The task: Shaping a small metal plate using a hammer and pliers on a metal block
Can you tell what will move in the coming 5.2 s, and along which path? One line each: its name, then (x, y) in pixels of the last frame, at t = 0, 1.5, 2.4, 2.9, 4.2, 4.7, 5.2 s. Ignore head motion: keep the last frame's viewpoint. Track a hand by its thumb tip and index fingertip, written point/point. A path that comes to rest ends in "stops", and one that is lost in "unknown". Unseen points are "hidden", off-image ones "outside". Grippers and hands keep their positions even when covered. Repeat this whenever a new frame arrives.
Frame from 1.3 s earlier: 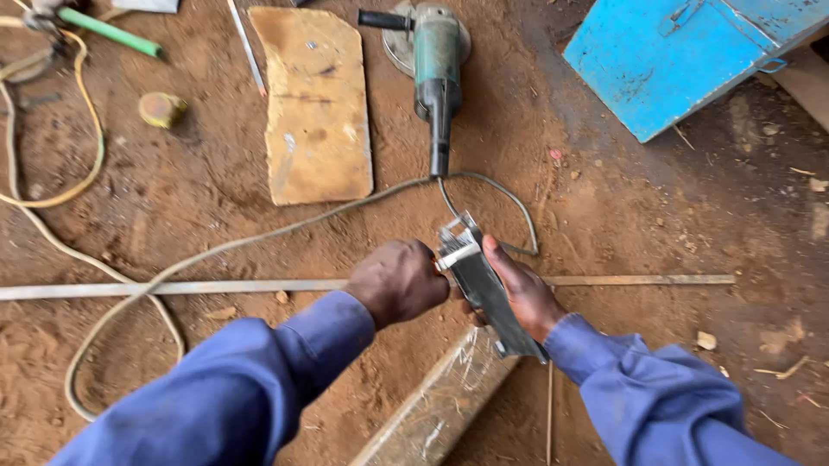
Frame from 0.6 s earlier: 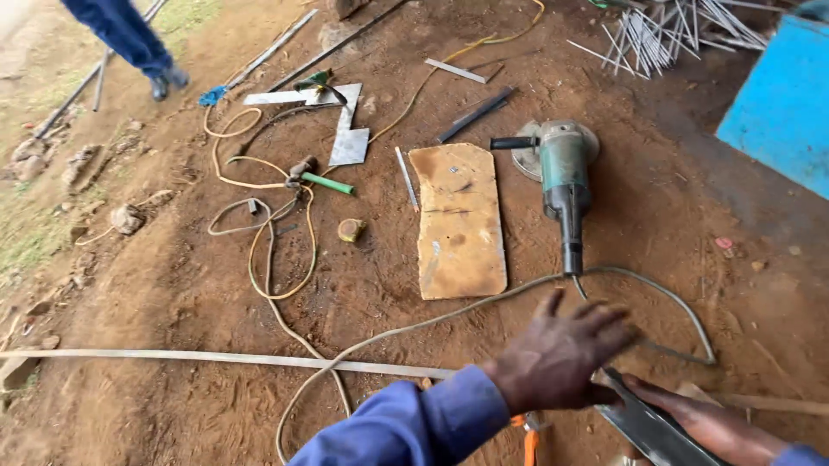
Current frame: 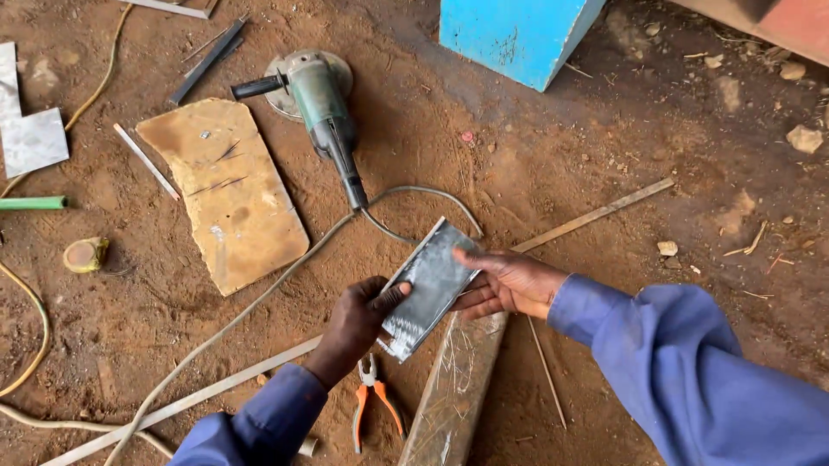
small metal plate with folded edges: (426, 287) (487, 344) (476, 349) stops
small steel hammer: (306, 447) (306, 447) (354, 378) (424, 322) (443, 330) (441, 321) (434, 311)
left hand: (409, 285)/(398, 301) (323, 408)/(294, 437) (374, 402)/(377, 413) (451, 335)/(436, 336) (465, 350)/(450, 347) (457, 338)/(443, 326) (459, 332)/(443, 338)
right hand: (454, 253)/(446, 268) (496, 349)/(506, 347) (459, 371)/(497, 346) (473, 386)/(488, 381) (464, 381)/(474, 371) (464, 376)/(474, 371) (470, 381)/(475, 382)

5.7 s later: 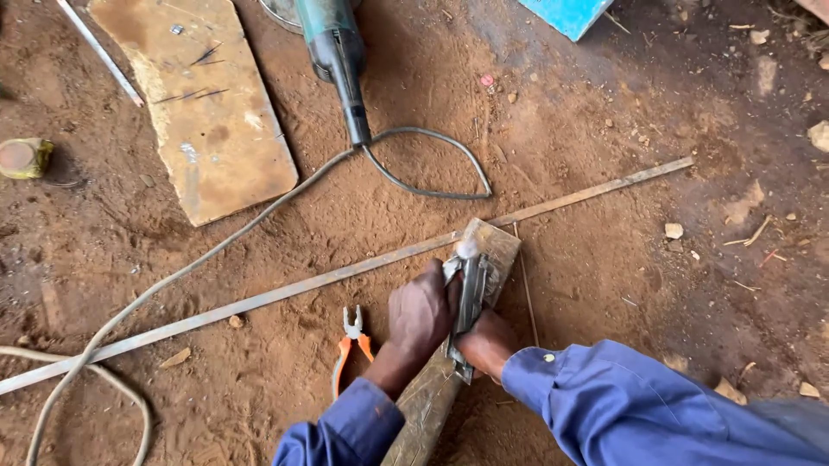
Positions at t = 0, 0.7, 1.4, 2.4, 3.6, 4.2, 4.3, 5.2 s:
small metal plate with folded edges: (470, 308) (465, 313) (439, 273) (468, 303) (461, 314) stops
small steel hammer: (461, 256) (456, 257) (390, 267) (393, 269) (447, 279) (442, 269) (434, 270) (436, 262)
left hand: (463, 279)/(442, 287) (452, 278)/(433, 283) (403, 282)/(388, 296) (404, 285)/(388, 296) (442, 297)/(423, 291) (440, 290)/(420, 297) (440, 288)/(418, 278) (442, 279)/(423, 273)
right hand: (458, 340)/(468, 337) (466, 346)/(474, 334) (432, 324)/(406, 295) (463, 328)/(477, 317) (452, 351)/(486, 294) (455, 351)/(486, 299) (455, 352)/(487, 295) (456, 349)/(488, 291)

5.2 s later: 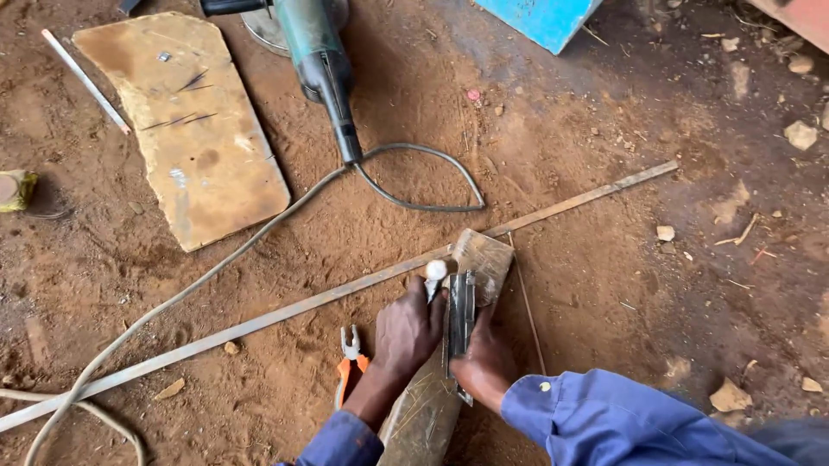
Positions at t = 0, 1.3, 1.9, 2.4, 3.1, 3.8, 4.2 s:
small metal plate with folded edges: (460, 326) (478, 290) (493, 283) (479, 287) (468, 337) (468, 343) (470, 347)
small steel hammer: (435, 276) (390, 296) (394, 298) (397, 299) (444, 273) (453, 272) (464, 259)
left hand: (442, 293)/(422, 287) (399, 314)/(382, 308) (406, 312)/(389, 316) (408, 312)/(391, 321) (450, 290)/(437, 274) (455, 291)/(441, 287) (469, 281)/(452, 286)
right hand: (458, 363)/(487, 302) (478, 294)/(460, 289) (497, 282)/(479, 273) (478, 294)/(484, 288) (460, 337)/(472, 355) (459, 341)/(480, 366) (463, 346)/(472, 359)

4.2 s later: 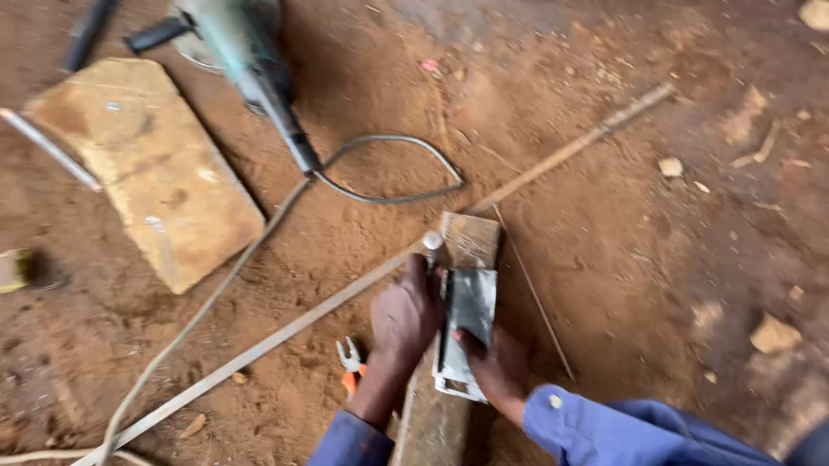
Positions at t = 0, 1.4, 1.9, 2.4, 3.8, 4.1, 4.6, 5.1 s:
small metal plate with folded edges: (466, 331) hidden hidden (475, 317) (456, 325) (457, 317) (456, 321) (452, 324)
small steel hammer: (431, 247) (437, 268) (444, 279) (440, 285) (366, 287) stops
left hand: (440, 270)/(426, 278) (437, 285)/(417, 289) (445, 297)/(426, 296) (433, 300)/(422, 301) (370, 300)/(356, 293) (368, 302)/(364, 304) (368, 299)/(360, 298) (371, 297)/(365, 306)

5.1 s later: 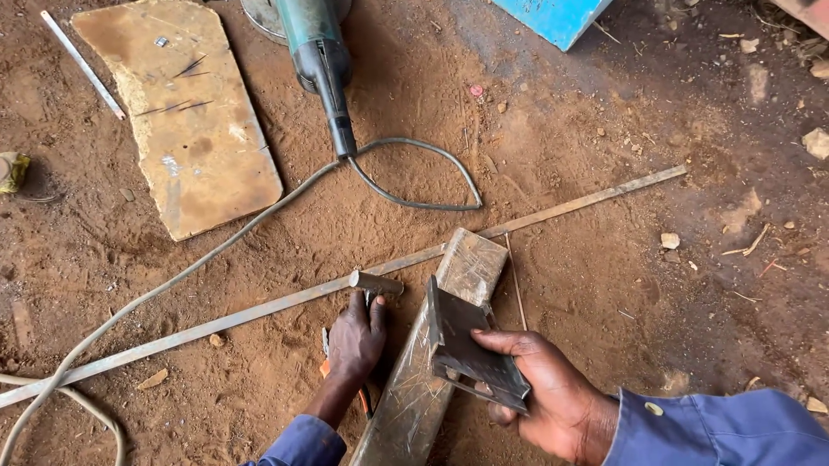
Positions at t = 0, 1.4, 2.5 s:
small metal plate with folded edges: (470, 344) (482, 330) (459, 324)
left hand: (379, 299)/(368, 307) (379, 301)/(368, 305) (394, 305)/(382, 290)
right hand: (474, 337)/(455, 338) (483, 322)/(477, 338) (463, 345)/(480, 308)

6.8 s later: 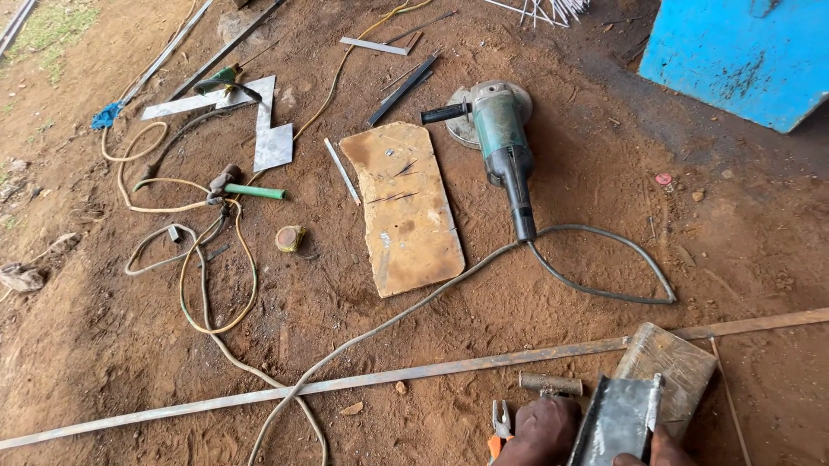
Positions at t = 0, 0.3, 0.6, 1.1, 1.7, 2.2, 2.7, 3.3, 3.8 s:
small metal plate with folded edges: (619, 422) (614, 405) (627, 411) (676, 405) (688, 415) (698, 418) (695, 414) (662, 380) (636, 383)
small steel hammer: (549, 387) (542, 388) (607, 456) stops
left hand: (597, 404)/(580, 417) (587, 401)/(580, 408) (597, 349)/(594, 377) (660, 344)/(687, 383) (644, 334)/(663, 404) (650, 343)/(692, 390) (661, 340)/(720, 386) (650, 350)/(654, 379) (609, 309)/(602, 295)
right hand: (615, 453)/(633, 405) (622, 444)/(635, 408) (627, 451)/(637, 413) (672, 421)/(667, 386) (705, 403)/(657, 419) (681, 418)/(679, 428) (686, 401)/(670, 434) (664, 409)/(644, 380) (654, 424)/(656, 385)

